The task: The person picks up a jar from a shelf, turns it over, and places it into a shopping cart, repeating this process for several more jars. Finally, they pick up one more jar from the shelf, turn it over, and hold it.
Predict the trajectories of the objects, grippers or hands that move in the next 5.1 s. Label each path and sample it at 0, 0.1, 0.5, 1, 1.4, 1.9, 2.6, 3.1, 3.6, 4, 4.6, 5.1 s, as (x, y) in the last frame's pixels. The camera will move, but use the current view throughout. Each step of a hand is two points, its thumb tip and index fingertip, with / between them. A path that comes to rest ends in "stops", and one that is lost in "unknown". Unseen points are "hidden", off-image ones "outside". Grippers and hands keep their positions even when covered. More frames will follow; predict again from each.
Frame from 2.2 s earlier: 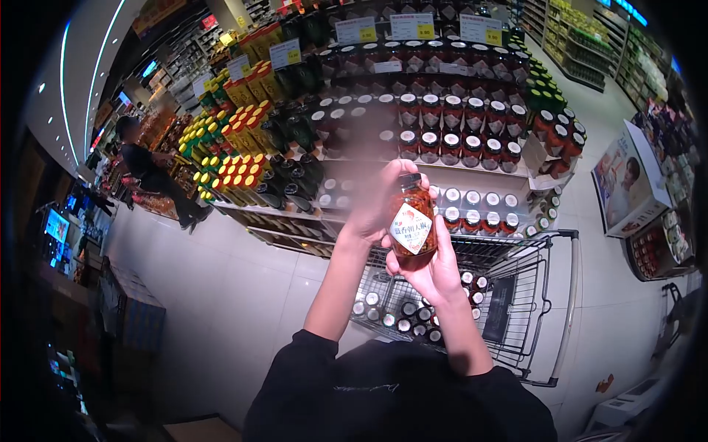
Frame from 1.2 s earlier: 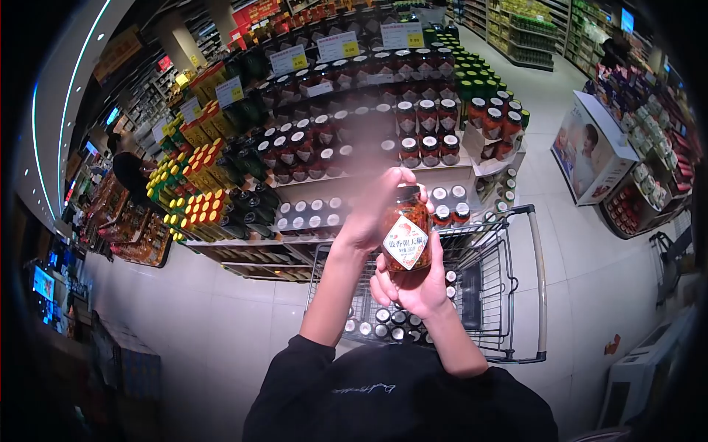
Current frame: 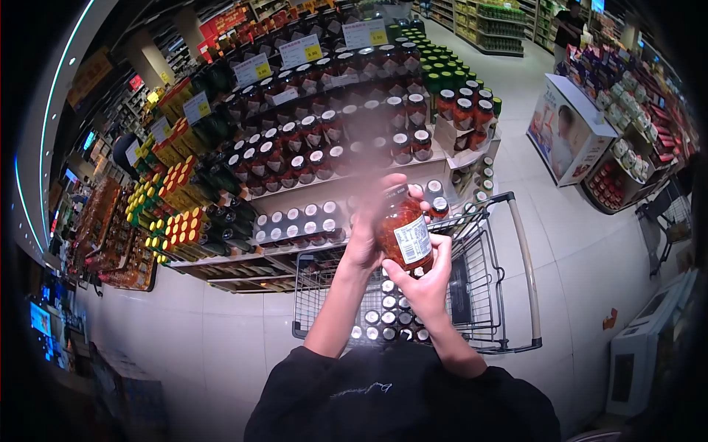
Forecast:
red chili sauce jar: (405, 232) (404, 234) (405, 235) (408, 234) (409, 232) (400, 241) (385, 305) (374, 323) (378, 316) (380, 309) (385, 309) (379, 310)
left hand: (374, 191)/(403, 177) (371, 192)/(404, 179) (371, 190)/(406, 180) (376, 188)/(411, 181) (374, 189)/(407, 181) (361, 197)/(393, 191) (376, 309)/(359, 296) (373, 321)/(358, 304) (371, 312)/(362, 298) (375, 303)/(366, 295) (377, 302)/(371, 296) (375, 305)/(370, 300)
right hand: (386, 261)/(420, 237) (384, 264)/(422, 239) (382, 265)/(423, 239) (386, 263)/(425, 238) (394, 257)/(423, 237) (423, 233)/(381, 258) (395, 285)/(382, 298) (375, 317)/(373, 305) (373, 308)/(370, 299) (371, 297)/(372, 293) (378, 299)/(381, 299) (372, 302)/(372, 296)

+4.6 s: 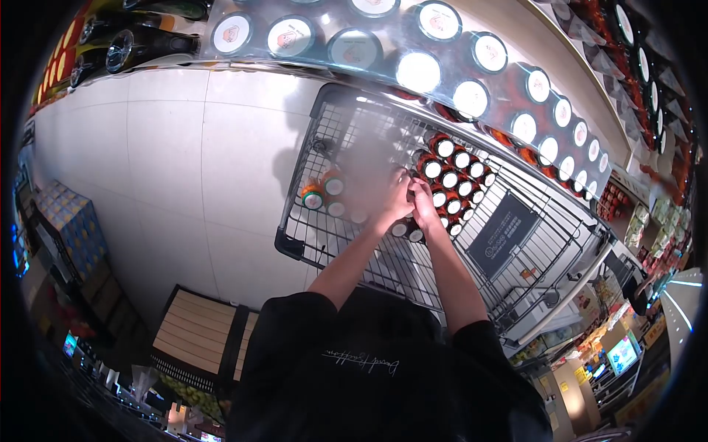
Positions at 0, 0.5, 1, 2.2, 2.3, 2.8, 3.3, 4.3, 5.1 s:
red chili sauce jar: (408, 193) (401, 193) (383, 172) stops
metal shopping cart: (423, 204) (423, 204) (423, 204) (445, 206) (446, 206) (441, 202) (426, 191) (423, 180) (423, 180)
left hand: (413, 197)/(407, 181) (407, 198)/(402, 183) (395, 218)/(391, 205) (386, 273)/(374, 263) (383, 272)/(372, 263) (365, 263)/(352, 254) (342, 257)/(338, 248) (479, 160)/(476, 80) unknown
right hand: (411, 184)/(410, 178) (406, 194)/(408, 179) (424, 224)/(425, 218) (455, 299)/(461, 292) (458, 306)/(465, 301) (464, 309)/(465, 315) (455, 306)/(456, 309) (443, 274)/(446, 270) unknown

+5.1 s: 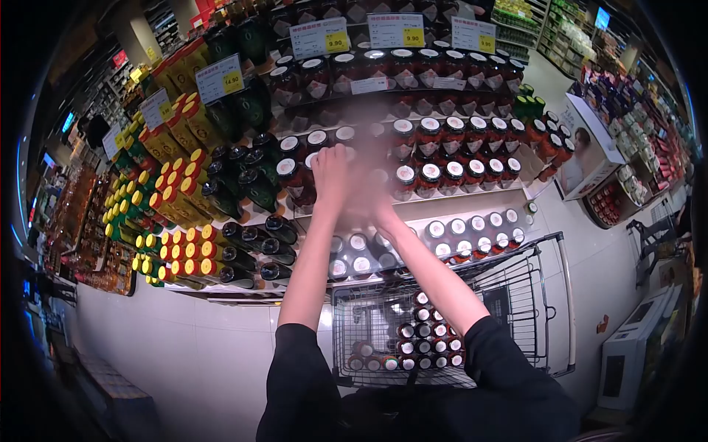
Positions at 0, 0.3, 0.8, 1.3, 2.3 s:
red chili sauce jar: (342, 168) (351, 172) (376, 193) (442, 268) (535, 332)
left hand: (358, 167)/(345, 153) (359, 166)/(344, 158) (395, 188)/(375, 169) (457, 236)/(454, 230) (550, 281)/(548, 288)
right hand: (364, 181)/(355, 175) (367, 184)/(358, 175) (387, 193)/(371, 187) (473, 250)/(439, 256) (556, 319)/(535, 333)

